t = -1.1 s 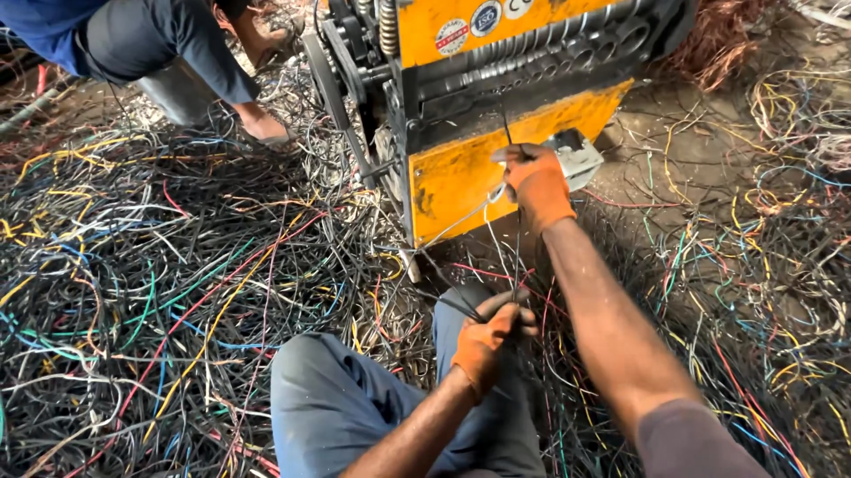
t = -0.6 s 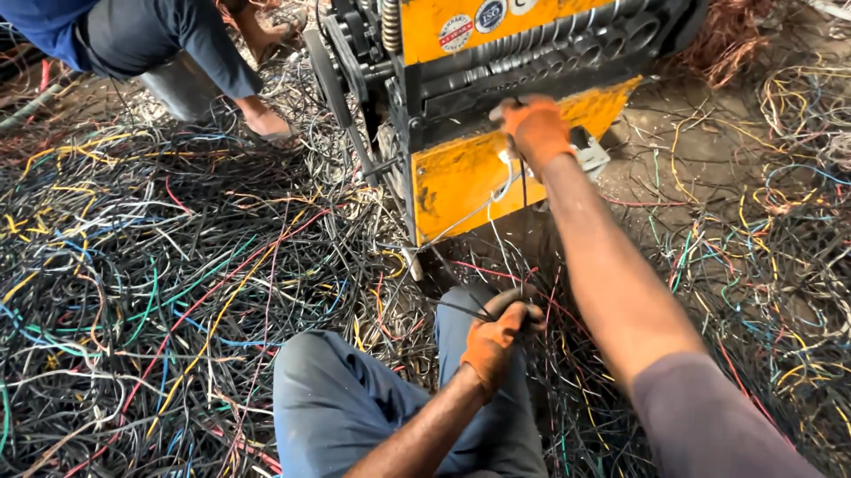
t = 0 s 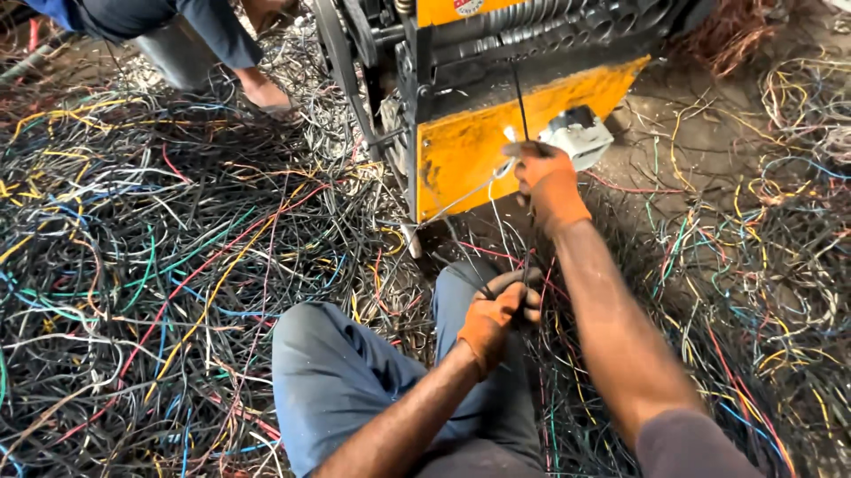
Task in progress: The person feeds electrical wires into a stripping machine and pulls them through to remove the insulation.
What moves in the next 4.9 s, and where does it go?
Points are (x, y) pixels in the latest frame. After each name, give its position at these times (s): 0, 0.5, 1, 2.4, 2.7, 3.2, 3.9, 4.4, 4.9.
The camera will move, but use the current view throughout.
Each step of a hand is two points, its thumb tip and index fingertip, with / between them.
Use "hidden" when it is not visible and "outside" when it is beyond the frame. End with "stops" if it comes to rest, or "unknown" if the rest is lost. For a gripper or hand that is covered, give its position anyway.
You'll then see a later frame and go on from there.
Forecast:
bunch of short black wires: (495, 292) (500, 302) (498, 292) (489, 291) (484, 285) (496, 302) (499, 268) (492, 280) (495, 278)
black wire piece: (523, 113) (532, 131) hidden hidden hidden hidden hidden hidden hidden
black wire piece: hidden hidden (524, 165) (532, 175) (515, 160) (524, 113) hidden hidden hidden
black wire piece: hidden hidden hidden hidden hidden hidden (500, 230) (518, 132) (511, 116)
left hand: (522, 287)/(536, 276) (525, 298)/(541, 290) (523, 288)/(533, 279) (520, 284)/(532, 272) (518, 276)/(527, 263) (522, 294)/(539, 284) (511, 271)/(522, 270) (511, 267)/(524, 257) (513, 265)/(525, 253)
right hand: (524, 150)/(508, 150) (536, 194)/(518, 196) (513, 198)/(501, 202) (514, 109)/(518, 112) (502, 88)/(497, 103) (538, 142)/(522, 146) (497, 219)/(493, 228) (516, 153)/(503, 152) (512, 141)/(499, 138)

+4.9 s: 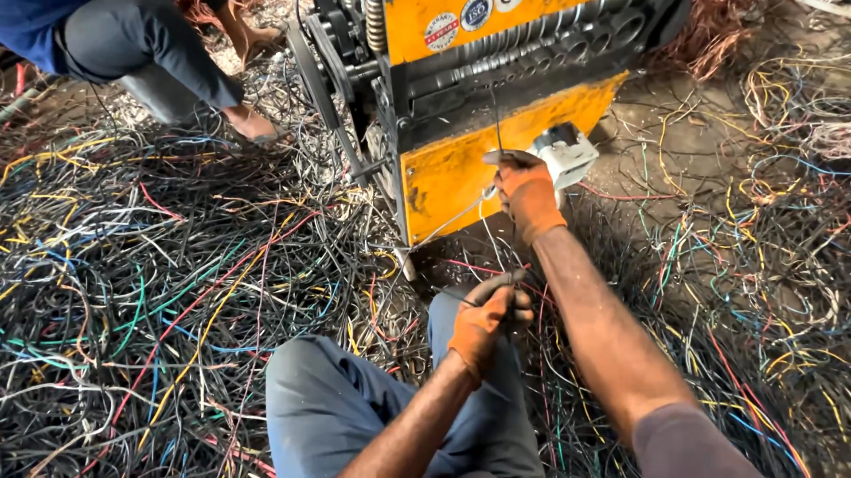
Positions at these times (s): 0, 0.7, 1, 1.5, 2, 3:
bunch of short black wires: (489, 303) (484, 298) (488, 310) (474, 287) hidden hidden
black wire piece: (500, 139) (498, 113) (505, 140) hidden hidden hidden
black wire piece: hidden hidden hidden hidden (529, 140) (510, 133)
left hand: (507, 289)/(519, 276) (508, 287)/(520, 272) (510, 296)/(526, 282) (465, 263)/(480, 251) (441, 270)/(446, 255) (398, 316)/(405, 304)
right hand: (501, 164)/(489, 161) (497, 129)/(492, 130) (505, 161)/(500, 160) (490, 297)/(479, 273) (550, 184)/(537, 187) (512, 151)/(511, 145)

